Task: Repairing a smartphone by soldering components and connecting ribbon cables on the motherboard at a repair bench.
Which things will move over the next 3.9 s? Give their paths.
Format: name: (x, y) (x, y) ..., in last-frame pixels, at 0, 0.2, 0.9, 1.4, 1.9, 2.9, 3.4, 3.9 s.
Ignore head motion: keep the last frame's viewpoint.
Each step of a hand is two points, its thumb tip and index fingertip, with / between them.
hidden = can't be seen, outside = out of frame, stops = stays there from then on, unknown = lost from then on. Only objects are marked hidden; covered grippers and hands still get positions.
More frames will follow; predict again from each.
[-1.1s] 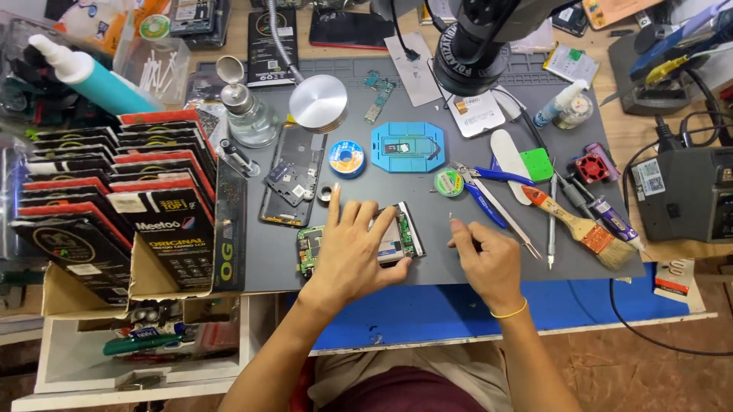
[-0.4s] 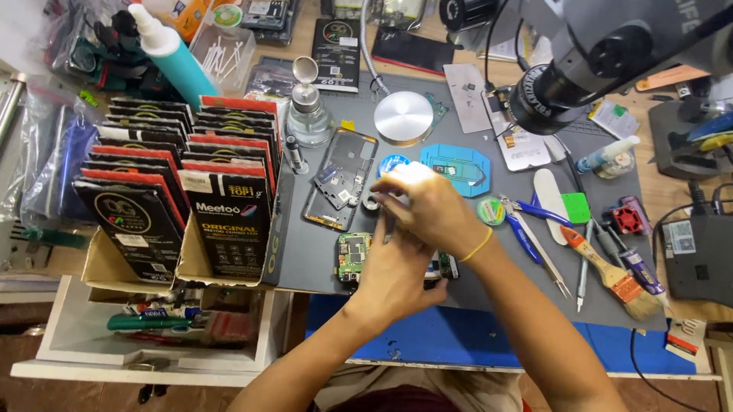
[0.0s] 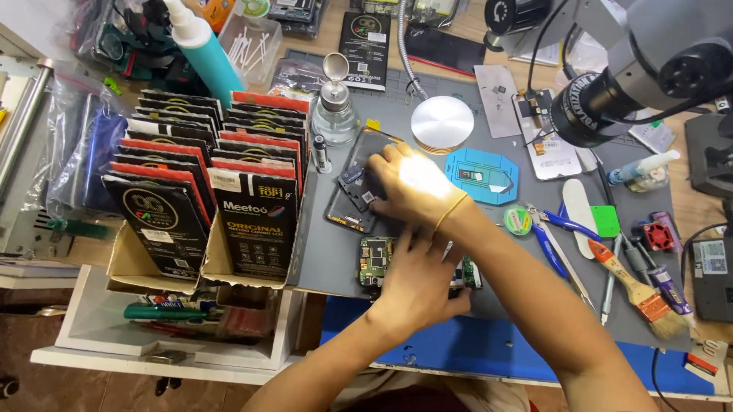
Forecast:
small black phone speaker module: (356, 192) (356, 187) (505, 260) (476, 261) stops
right hand: (376, 210)/(378, 172) (367, 205)/(361, 162) (500, 290)/(503, 230) (475, 288)/(474, 240) (476, 287)/(474, 263) (470, 284)/(470, 257) (469, 286)/(470, 258) (478, 287)/(473, 273)

